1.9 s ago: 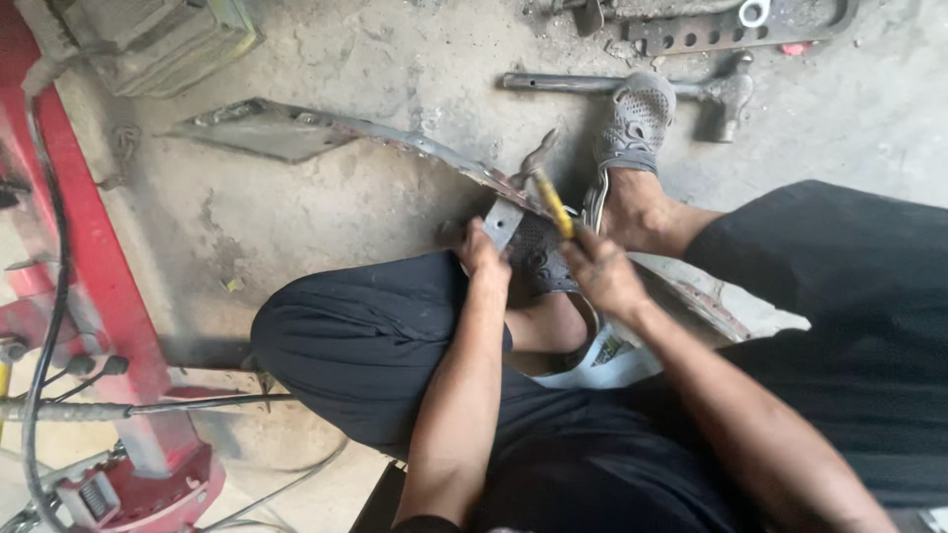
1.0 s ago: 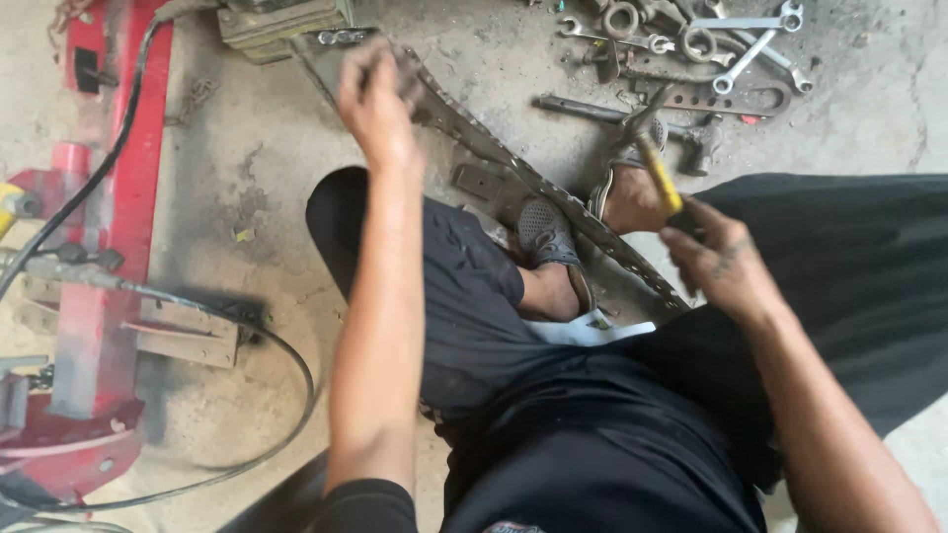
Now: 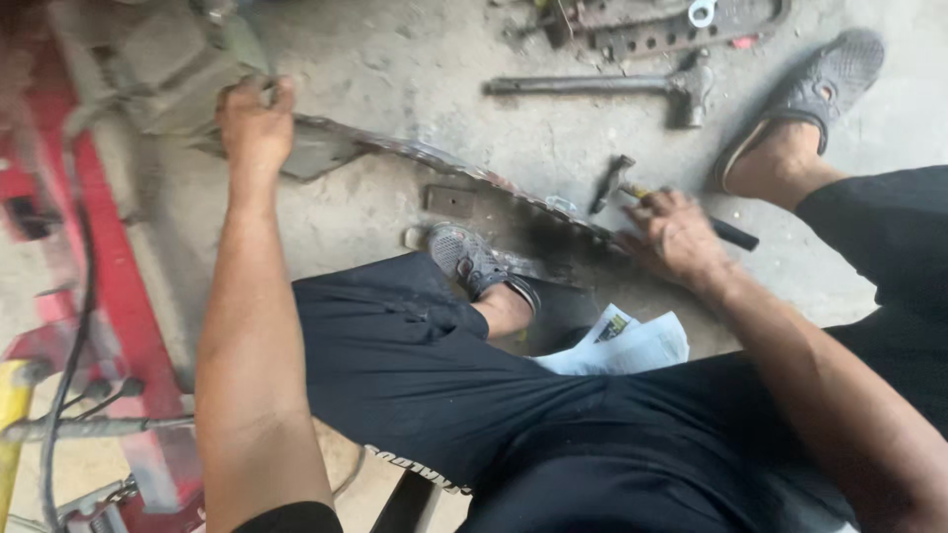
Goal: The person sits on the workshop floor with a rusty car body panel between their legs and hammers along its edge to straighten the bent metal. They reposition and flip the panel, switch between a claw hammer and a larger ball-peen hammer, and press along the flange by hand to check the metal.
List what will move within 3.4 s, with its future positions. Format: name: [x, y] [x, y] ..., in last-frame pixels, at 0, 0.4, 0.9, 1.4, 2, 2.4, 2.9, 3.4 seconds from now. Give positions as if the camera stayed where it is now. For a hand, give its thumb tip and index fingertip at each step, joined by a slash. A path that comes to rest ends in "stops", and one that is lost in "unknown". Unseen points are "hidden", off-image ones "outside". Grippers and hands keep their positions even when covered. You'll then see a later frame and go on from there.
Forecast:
rusty grey car body panel: [496, 185] [504, 204] [548, 174] [548, 181] [552, 177] [555, 171] [554, 163] [559, 157]
yellow and black handled hammer: [662, 210] [591, 189] stops
left hand: [288, 83]/[274, 85] [270, 168]/[275, 166] [297, 184]/[301, 173] [299, 186]/[298, 173] [298, 180]/[293, 158] [305, 165]/[303, 153] [301, 149]/[301, 144] [298, 138]/[300, 135]
right hand: [634, 240]/[633, 212] [642, 266]/[637, 262] [685, 288]/[695, 280] [668, 300]/[685, 283] [675, 286]/[682, 270] [686, 278]/[690, 259] [694, 261]/[697, 251] [700, 250]/[700, 242]

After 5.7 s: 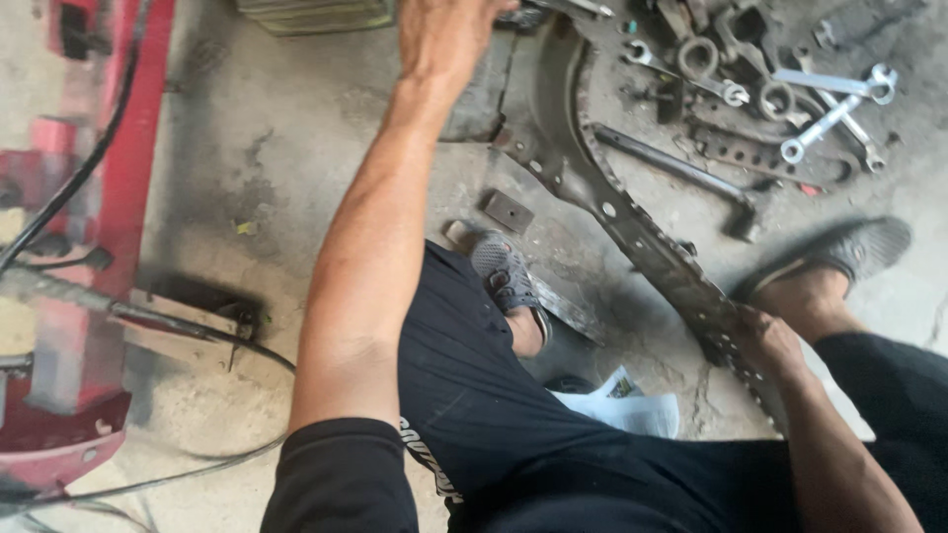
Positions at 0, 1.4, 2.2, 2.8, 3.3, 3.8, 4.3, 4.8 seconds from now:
rusty grey car body panel: [615, 215] [596, 238] [565, 253] [555, 258] [553, 264] [562, 253] [572, 245] [556, 274]
yellow and black handled hammer: [687, 250] [687, 250] [687, 250] [718, 269] [714, 248] [718, 238] [776, 235] [843, 188]
right hand: [726, 319]/[727, 305] [724, 339]/[711, 333] [682, 335]/[675, 329] [702, 318]/[706, 308] [670, 288]/[681, 292] [679, 288]/[696, 289] [746, 288]/[751, 288] [763, 212]/[772, 208]

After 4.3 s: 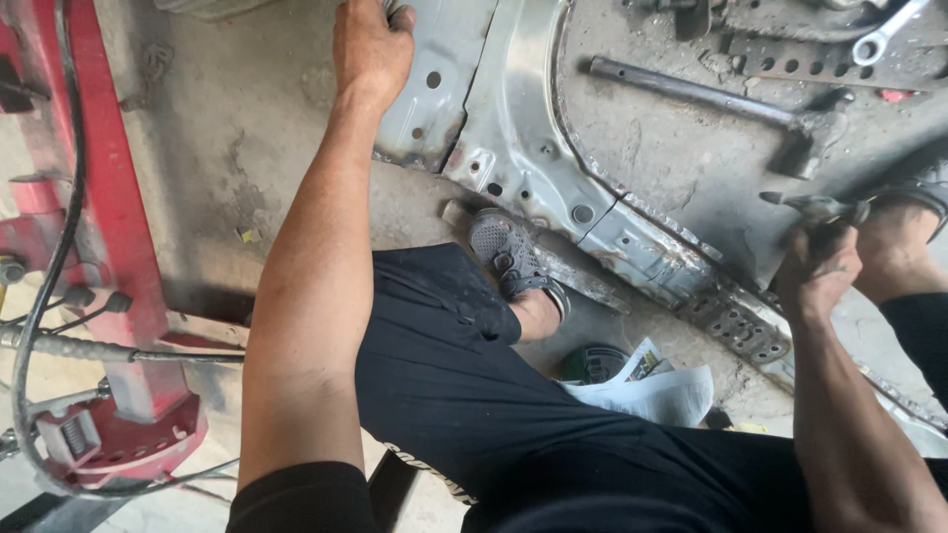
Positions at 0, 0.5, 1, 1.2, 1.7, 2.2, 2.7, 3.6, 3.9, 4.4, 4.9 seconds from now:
rusty grey car body panel: [578, 213] [569, 236] [568, 232] [570, 230] [569, 221] [579, 224] [576, 247] stops
yellow and black handled hammer: [815, 234] [901, 229] [738, 291] [738, 302] [677, 320] [652, 303] [664, 303] stops
left hand: [408, 10]/[389, 4] [408, 56]/[398, 31] [387, 87]/[378, 72] [397, 76]/[372, 66] [420, 159]/[382, 170] [454, 152]/[436, 152] [464, 187]/[445, 187] stops
right hand: [803, 227]/[811, 224] [821, 147]/[834, 138] [690, 251]/[712, 214] [682, 246]/[705, 215] [656, 230]/[653, 219] [681, 240]/[663, 226] [660, 250]/[654, 236] [661, 242]/[653, 229] stops

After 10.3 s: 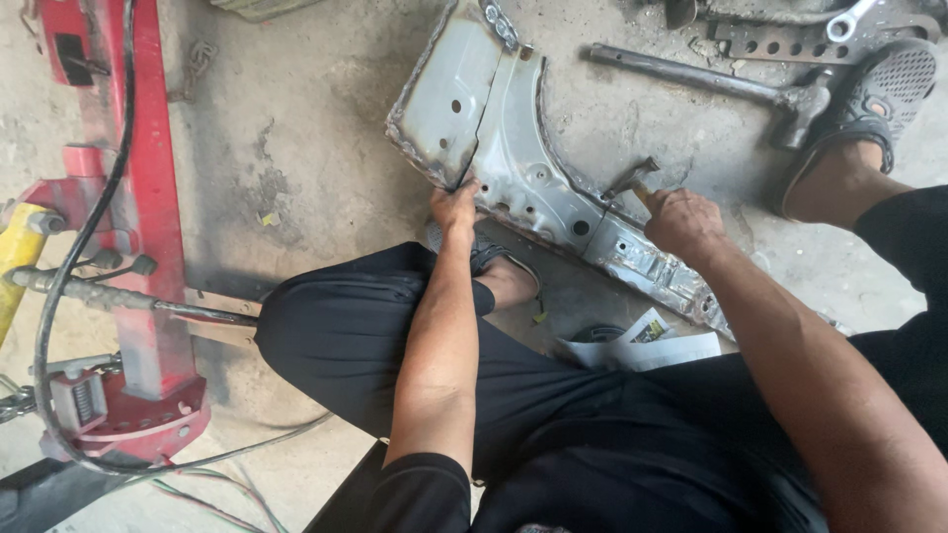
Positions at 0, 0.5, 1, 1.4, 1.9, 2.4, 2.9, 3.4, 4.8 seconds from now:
yellow and black handled hammer: [647, 200] [648, 196] [648, 197] [649, 197] [648, 197] [659, 199] [710, 200] stops
left hand: [478, 176]/[467, 168] [479, 168]/[467, 162] [478, 174]/[463, 168] [472, 169]/[448, 164] [474, 166]/[457, 162] [479, 162]/[455, 168] [479, 162]/[463, 166] [475, 179]/[454, 184] [466, 175]/[450, 178]
right hand: [660, 219]/[652, 210] [660, 220]/[652, 210] [661, 219]/[653, 211] [661, 219]/[651, 213] [661, 220]/[653, 211] [679, 219]/[667, 198] [731, 228]/[719, 192] [614, 273]/[612, 232] [598, 262]/[574, 239]

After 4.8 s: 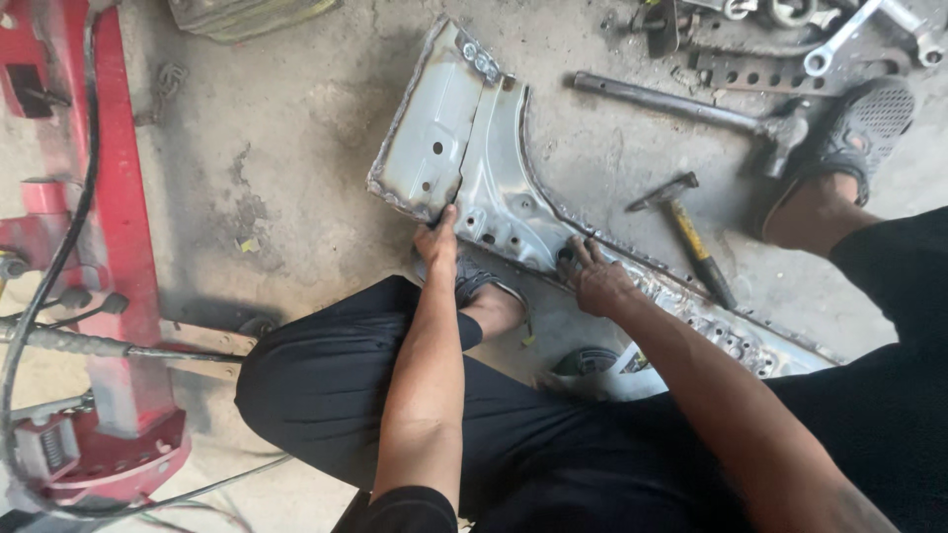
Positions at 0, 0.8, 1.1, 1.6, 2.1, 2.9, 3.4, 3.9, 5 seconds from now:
rusty grey car body panel: [560, 252] [569, 252] [569, 252] [567, 255] [570, 257] [570, 259] [566, 264] [568, 269] [542, 236]
yellow and black handled hammer: [689, 234] [689, 234] [689, 234] [689, 234] [689, 234] [689, 234] [689, 234] [685, 224] [686, 175]
left hand: [450, 199]/[434, 202] [449, 191]/[435, 198] [447, 191]/[429, 195] [404, 180]/[389, 180] [419, 182]/[394, 188] [424, 178]/[407, 181] [414, 200]/[389, 198] [411, 201]/[384, 196] [401, 182]/[356, 177]
right hand: [584, 286]/[560, 261] [634, 253]/[638, 222] [630, 250]/[641, 214] [611, 291]/[603, 251] [625, 275]/[618, 248] [607, 294]/[587, 260] [592, 299]/[576, 262] [692, 235]/[710, 221] [638, 199]/[641, 170]

